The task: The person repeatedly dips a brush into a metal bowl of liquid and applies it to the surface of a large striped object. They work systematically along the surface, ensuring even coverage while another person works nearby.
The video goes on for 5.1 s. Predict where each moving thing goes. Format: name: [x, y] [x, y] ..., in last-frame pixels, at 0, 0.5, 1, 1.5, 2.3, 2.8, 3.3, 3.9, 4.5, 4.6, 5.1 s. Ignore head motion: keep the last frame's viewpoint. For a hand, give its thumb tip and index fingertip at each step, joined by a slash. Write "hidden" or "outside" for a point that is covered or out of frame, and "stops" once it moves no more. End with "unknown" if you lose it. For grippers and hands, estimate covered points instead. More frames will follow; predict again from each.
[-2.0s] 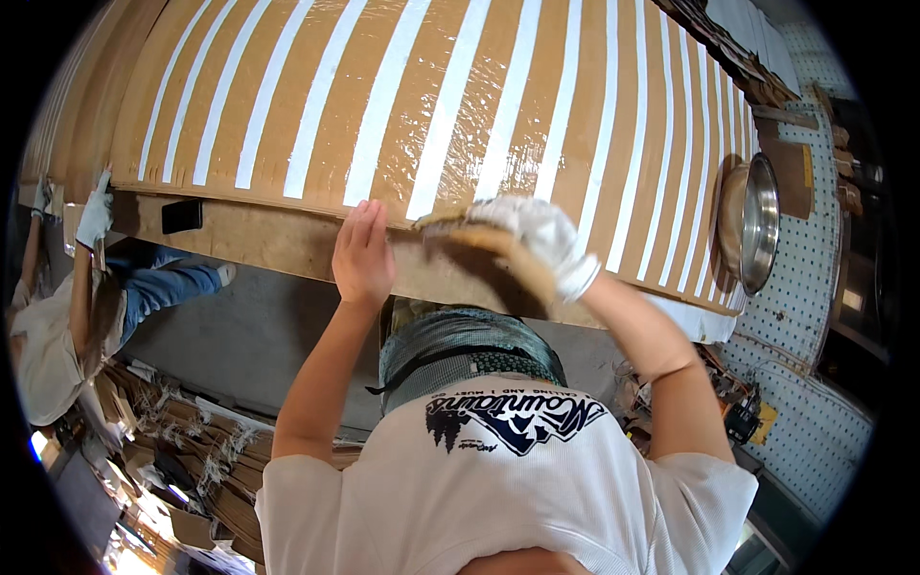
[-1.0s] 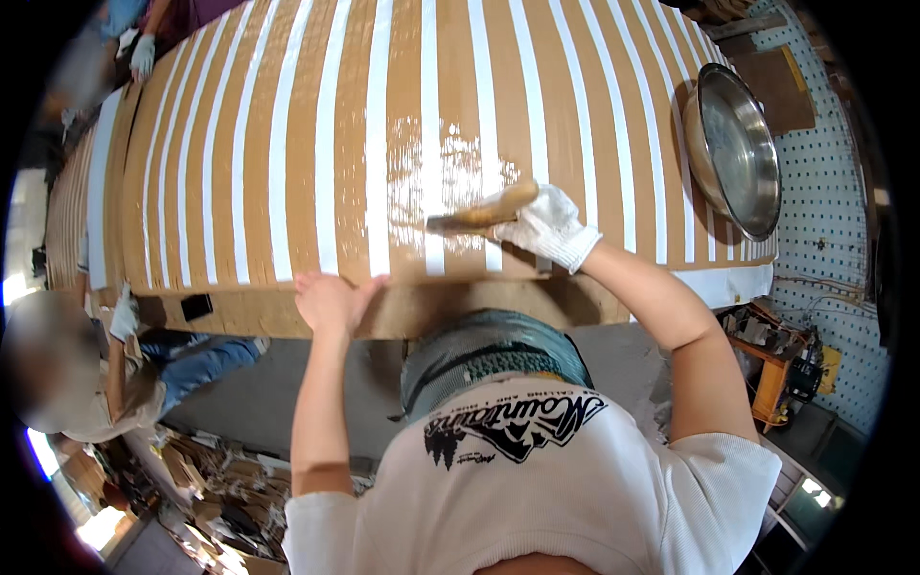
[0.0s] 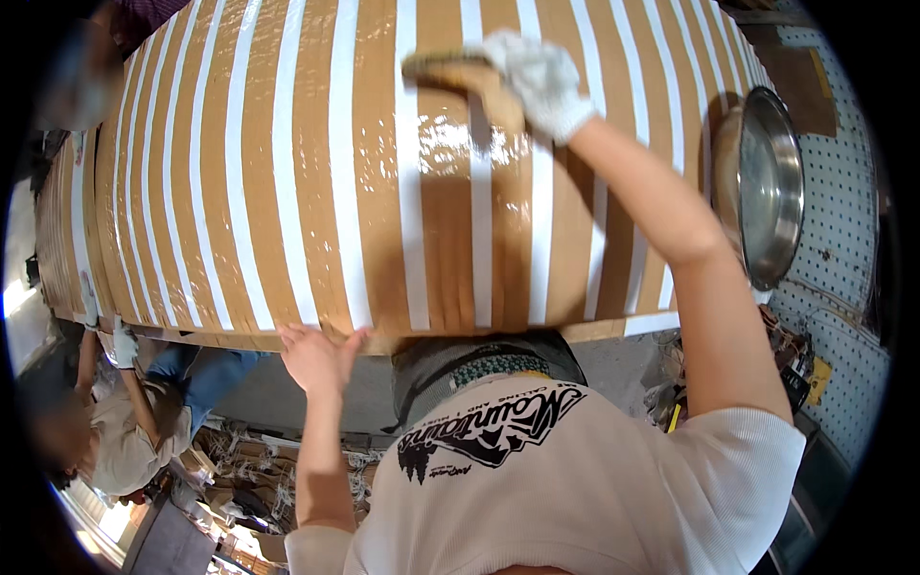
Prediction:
wide wooden-handled brush: [460, 75] [530, 177] [536, 243] [517, 85] outside outside outside outside outside outside [395, 266]
left hand: [368, 330]/[292, 326] [369, 322]/[322, 331] [369, 322]/[319, 330] [367, 327]/[291, 321] [374, 332]/[284, 328] [380, 346]/[302, 336] [383, 346]/[299, 335] [366, 346]/[281, 328] [373, 334]/[291, 327] stops
right hand: [503, 71]/[478, 48] [555, 199]/[546, 184] [553, 275]/[542, 262] [526, 111]/[573, 94] outside outside outside outside outside outside [426, 232]/[388, 223]

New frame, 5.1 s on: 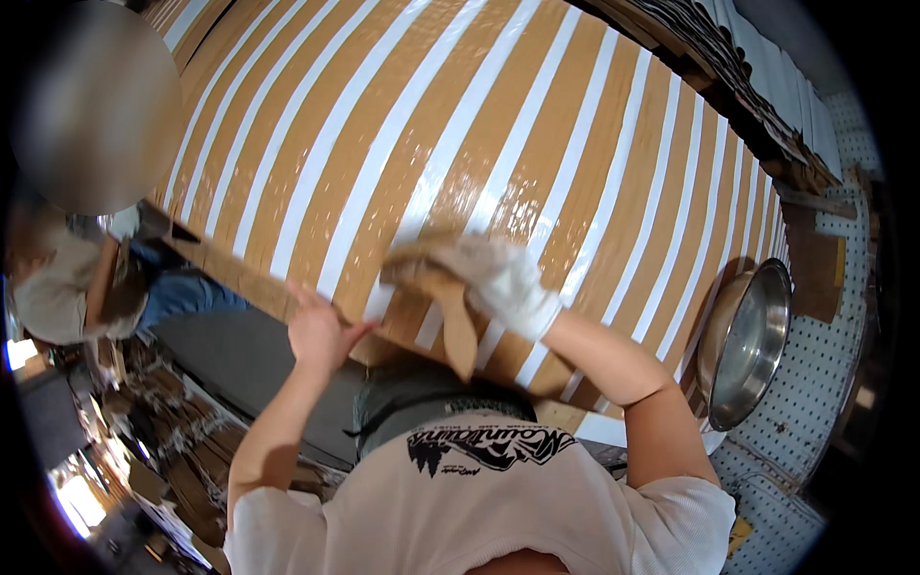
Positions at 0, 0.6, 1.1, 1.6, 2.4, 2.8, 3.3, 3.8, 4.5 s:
wide wooden-handled brush: [436, 277] [442, 331] [411, 319] [562, 329] [625, 230] outside [628, 57] [631, 39] [665, 92]
left hand: [370, 328]/[305, 287] [360, 328]/[308, 273] [313, 308]/[316, 273] [331, 292]/[313, 282] [342, 310]/[322, 282] [341, 336]/[326, 299] [324, 327]/[314, 292] [318, 337]/[314, 298] [319, 330]/[312, 292]
right hand: [476, 263]/[450, 239] [469, 335]/[460, 308] [445, 327]/[436, 303] [571, 350]/[564, 333] [615, 235]/[621, 224] outside [619, 56]/[629, 72] [620, 38]/[628, 50] [651, 92]/[659, 107]

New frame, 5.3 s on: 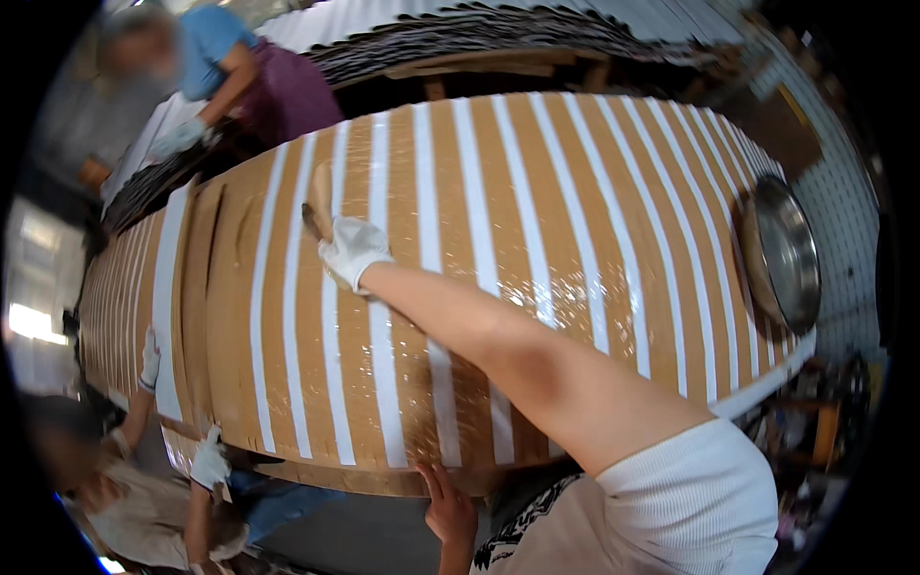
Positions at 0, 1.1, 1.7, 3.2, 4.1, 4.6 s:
wide wooden-handled brush: [319, 218] [367, 289] [547, 289] [547, 382] [639, 445] [613, 429]
right hand: [332, 236]/[349, 234] [381, 306]/[399, 300] [540, 320]/[548, 328] [540, 415]/[562, 415] [655, 429]/[643, 417] [627, 428]/[613, 416]

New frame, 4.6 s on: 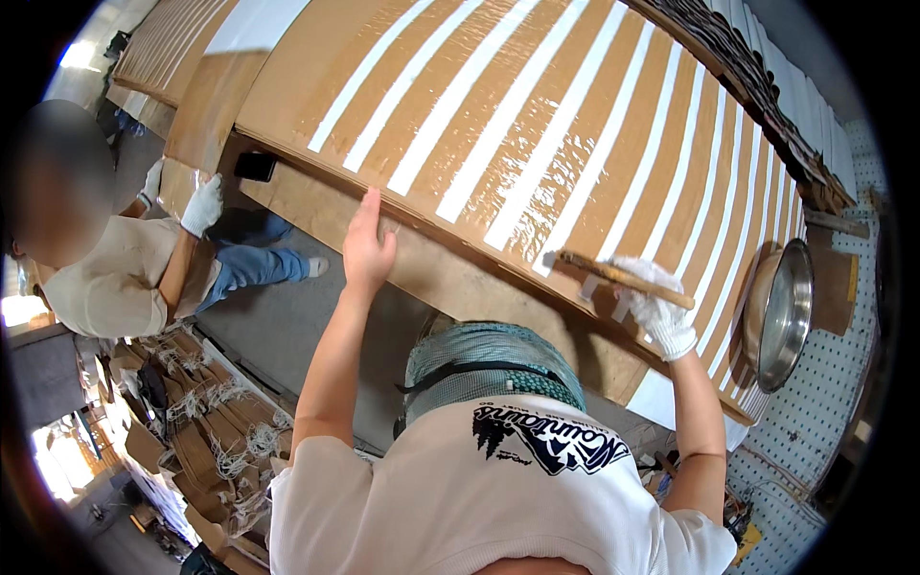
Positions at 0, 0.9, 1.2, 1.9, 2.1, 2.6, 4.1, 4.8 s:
wide wooden-handled brush: [607, 273] [411, 67] [623, 70] [639, 36] [732, 116] [616, 106] [639, 346] [655, 479]
left hand: [385, 231]/[376, 189] [365, 215]/[365, 181] [358, 222]/[362, 188] [357, 228]/[349, 198] [352, 233]/[350, 195] [351, 219]/[354, 178] [498, 329]/[517, 305] [701, 358]/[701, 338]
right hand: [617, 281]/[614, 258] [422, 81]/[452, 87] [623, 70]/[633, 84] [643, 47]/[648, 60] [726, 106]/[727, 116] [617, 118]/[622, 130] [640, 364]/[644, 351] [660, 492]/[662, 476]

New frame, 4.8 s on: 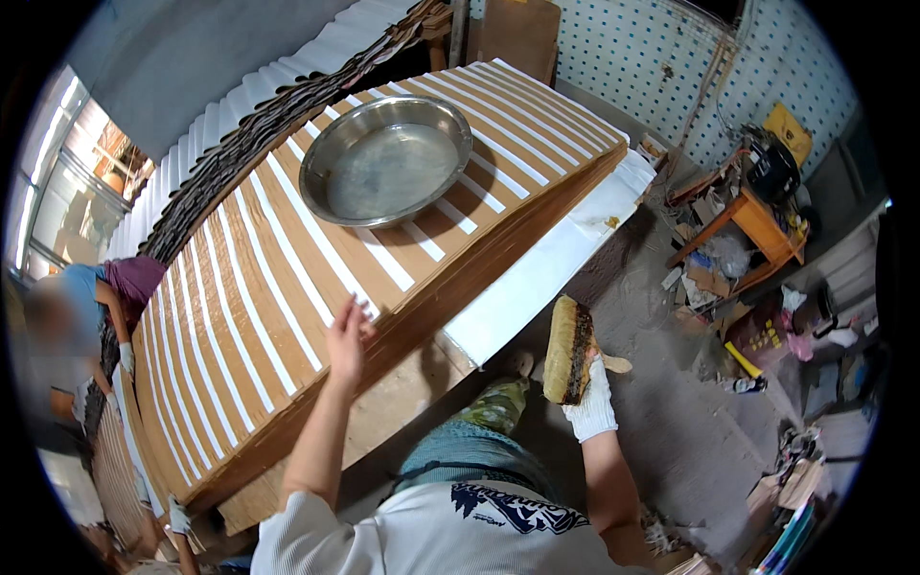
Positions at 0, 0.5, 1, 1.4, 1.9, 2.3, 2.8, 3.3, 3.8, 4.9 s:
wide wooden-handled brush: [574, 352] [570, 172] [438, 119] [494, 103] [622, 83] [645, 87] [596, 86] [587, 88] [589, 114] [570, 63]
large metal bowl: [385, 161] [383, 182] [388, 162] [463, 119] [598, 78] [617, 90] [583, 96] stops
left hand: [356, 307]/[355, 295] [285, 227]/[307, 225] [273, 231]/[278, 241] [347, 174]/[324, 201] [563, 116]/[559, 121] [620, 120]/[607, 118] [600, 123]/[587, 129] [611, 137]/[595, 142] [640, 140]/[631, 145] [639, 213]/[634, 215]
right hand: [598, 346]/[581, 335] [584, 158]/[565, 163] [451, 106]/[439, 114] [504, 94]/[495, 101] [631, 77]/[625, 84] [649, 79]/[644, 85] [600, 79]/[597, 84] [596, 84]/[593, 88] [591, 112]/[598, 116] [575, 55]/[574, 62]

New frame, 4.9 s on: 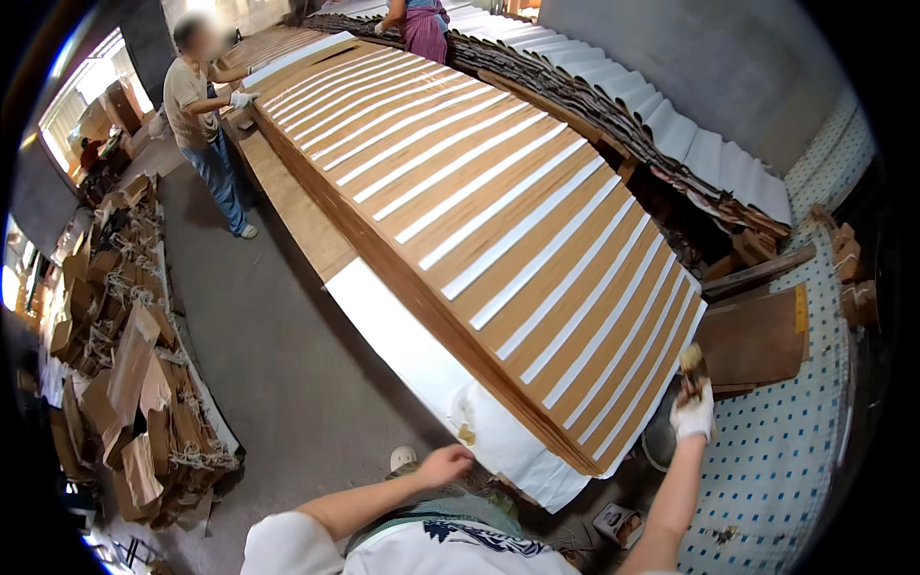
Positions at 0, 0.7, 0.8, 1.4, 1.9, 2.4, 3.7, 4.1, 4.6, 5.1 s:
wide wooden-handled brush: [693, 374] [470, 169] [467, 163] [392, 137] [390, 120] [456, 83] [311, 156] [351, 144] [344, 141] [418, 100]
left hand: [464, 461]/[468, 458] [234, 362]/[237, 355] [233, 350]/[236, 342] [278, 197]/[288, 177] [291, 184]/[311, 172] [279, 196]/[301, 185] [287, 177]/[305, 164] [296, 158]/[299, 150] [307, 167]/[298, 155] [305, 179]/[292, 160]
right hand: [706, 379]/[697, 379] [486, 161]/[477, 165] [482, 157]/[474, 161] [395, 136]/[410, 148] [387, 123]/[405, 123] [455, 86]/[467, 83] [321, 158]/[322, 147] [355, 151]/[360, 141] [350, 146]/[354, 138] [421, 108]/[429, 105]

